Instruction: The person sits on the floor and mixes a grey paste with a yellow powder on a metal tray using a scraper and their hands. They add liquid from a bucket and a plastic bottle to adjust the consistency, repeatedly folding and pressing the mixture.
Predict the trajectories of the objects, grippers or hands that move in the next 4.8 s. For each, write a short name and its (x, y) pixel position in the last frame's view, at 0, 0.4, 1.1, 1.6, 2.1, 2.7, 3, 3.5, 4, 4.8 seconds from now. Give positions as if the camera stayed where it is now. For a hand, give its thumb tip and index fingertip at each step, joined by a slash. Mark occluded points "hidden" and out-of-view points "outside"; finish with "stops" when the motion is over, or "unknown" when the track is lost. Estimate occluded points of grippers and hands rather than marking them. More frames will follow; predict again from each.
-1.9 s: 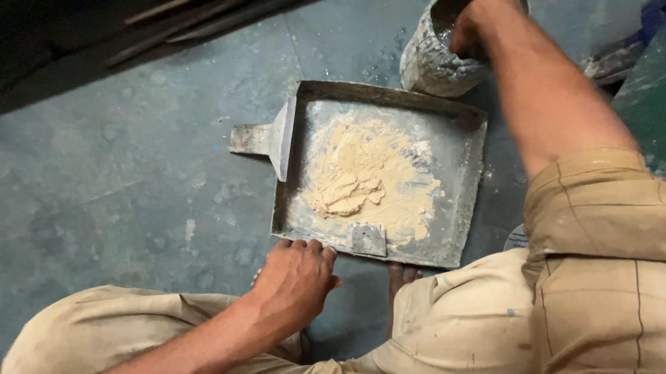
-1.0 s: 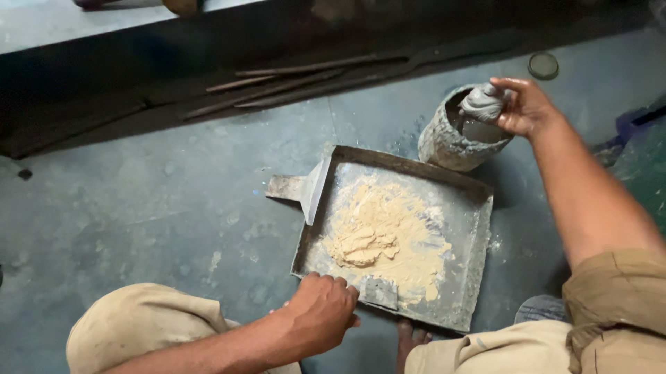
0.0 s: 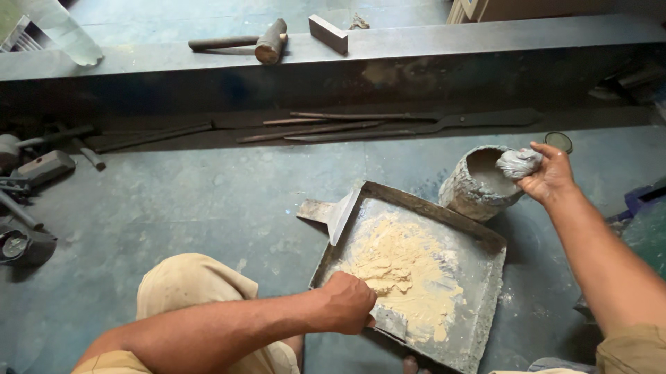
lump of grey paste: (518, 163) (517, 170) (520, 168) (517, 167) (460, 213) (393, 267) stops
left hand: (370, 324)/(357, 308) (372, 329)/(356, 315) (378, 326)/(361, 311) (375, 321)/(360, 306) (372, 343)/(362, 326) (379, 365)/(370, 339) (366, 362)/(358, 338) (353, 321)/(347, 320) (350, 316)/(344, 314) (345, 316)/(341, 313)

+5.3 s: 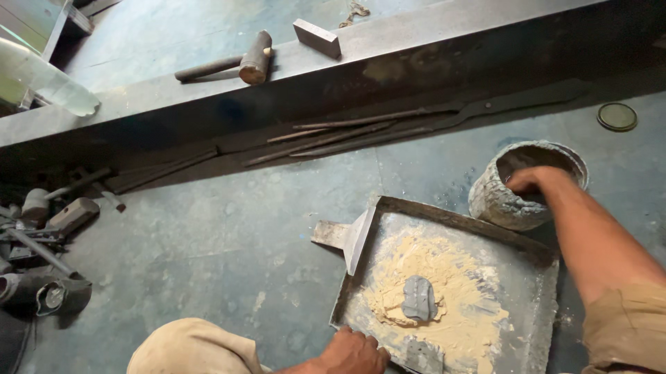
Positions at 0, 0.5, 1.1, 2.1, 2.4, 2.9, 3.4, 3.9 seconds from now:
lump of grey paste: hidden hidden (536, 186) (556, 153) (563, 156) (580, 146) (579, 148) (576, 157)
left hand: (374, 363)/(370, 357) (374, 362)/(370, 356) (383, 365)/(377, 361) outside/(378, 368) outside/(377, 365) outside outside/(383, 364) outside/(382, 370)
right hand: (501, 189)/(516, 191) (512, 186)/(527, 182) (517, 176)/(520, 179) (548, 149)/(542, 141) (565, 139)/(560, 134) (602, 130)/(586, 124) (601, 124)/(575, 127) (598, 128)/(567, 137)

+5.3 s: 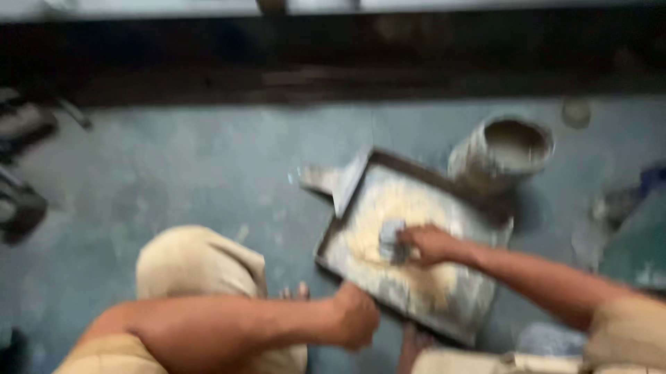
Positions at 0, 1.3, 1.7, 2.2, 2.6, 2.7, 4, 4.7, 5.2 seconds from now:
wide metal scraper with handle: (340, 184) (340, 184) (340, 184) (340, 182) (342, 179) (342, 176) (395, 254) (423, 264) (427, 263)
small square metal scraper: (391, 292) (388, 269) (405, 264) (438, 245) (438, 248) (437, 247) (462, 246) (462, 219) (440, 236)
left hand: (362, 349)/(352, 332) (377, 291)/(372, 292) (379, 283)/(376, 278) (314, 192)/(330, 159) (326, 182)/(333, 170) (324, 180)/(328, 173) (413, 268)/(416, 267) (441, 300)/(444, 299) (431, 296)/(439, 303)
right hand: (412, 266)/(398, 243) (391, 279)/(384, 264) (408, 261)/(403, 259) (437, 240)/(429, 235) (439, 243)/(431, 239) (438, 241)/(431, 236) (475, 235)/(482, 218) (481, 227)/(471, 214) (450, 245)/(445, 232)

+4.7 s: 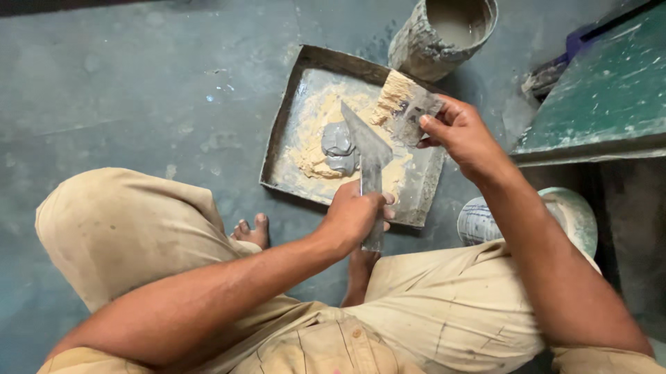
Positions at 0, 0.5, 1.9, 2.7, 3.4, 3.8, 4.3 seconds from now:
wide metal scraper with handle: (371, 164) (370, 162) (357, 141) (333, 142) (353, 176) (320, 105) (328, 131)
small square metal scraper: (406, 108) (378, 130) (382, 118) (383, 152) (360, 149) (376, 134) (391, 135)
left hand: (389, 197)/(392, 195) (379, 195)/(387, 200) (363, 162)/(366, 164) (312, 149)/(300, 137) (321, 190)/(319, 185) (309, 154)/(308, 158) (328, 162)/(325, 174)
right hand: (421, 117)/(412, 105) (393, 141)/(387, 130) (406, 117)/(398, 108) (408, 159)/(391, 152) (383, 152)/(373, 148) (388, 133)/(387, 137) (408, 131)/(400, 132)

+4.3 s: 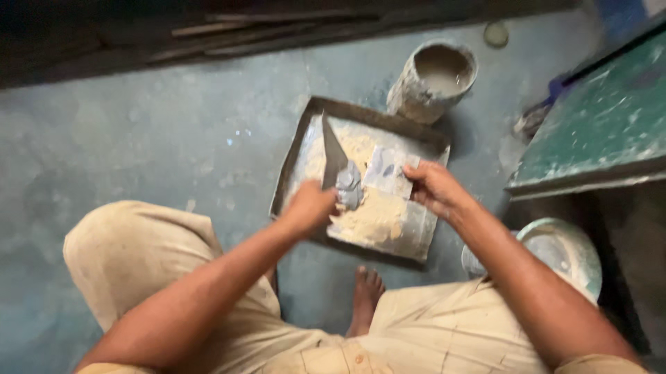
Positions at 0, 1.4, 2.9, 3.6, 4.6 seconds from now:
wide metal scraper with handle: (334, 167) (354, 181) (354, 165) (349, 196) (350, 167)
small square metal scraper: (391, 171) (389, 164) (402, 153) (394, 167) (444, 129)
left hand: (335, 195)/(333, 206) (363, 207)/(366, 203) (334, 191)/(337, 153) (364, 229)/(367, 237) (365, 195)/(367, 197)
right hand: (406, 168)/(399, 169) (393, 163)/(393, 158) (423, 165)/(397, 153) (413, 158)/(406, 161) (458, 126)/(447, 133)

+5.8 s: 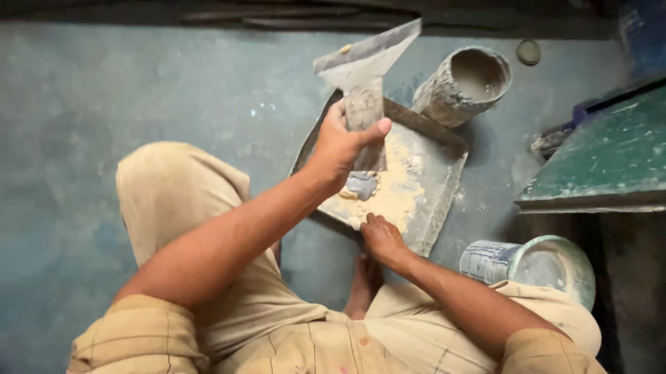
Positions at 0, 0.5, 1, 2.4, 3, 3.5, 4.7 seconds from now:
wide metal scraper with handle: (362, 83) (359, 80) (351, 95) (369, 92) (375, 91) (374, 97) (355, 93)
left hand: (386, 125)/(368, 102) (368, 125)/(353, 101) (355, 134)/(344, 102) (353, 138)/(348, 107) (359, 138)/(357, 103) (358, 142)/(354, 103) (337, 129)/(335, 97)
right hand: (369, 236)/(369, 234) (388, 182)/(386, 180) (388, 159)/(381, 161) (416, 153)/(410, 156) (391, 139)/(401, 144) (383, 146)/(393, 149) (357, 156)/(366, 143)

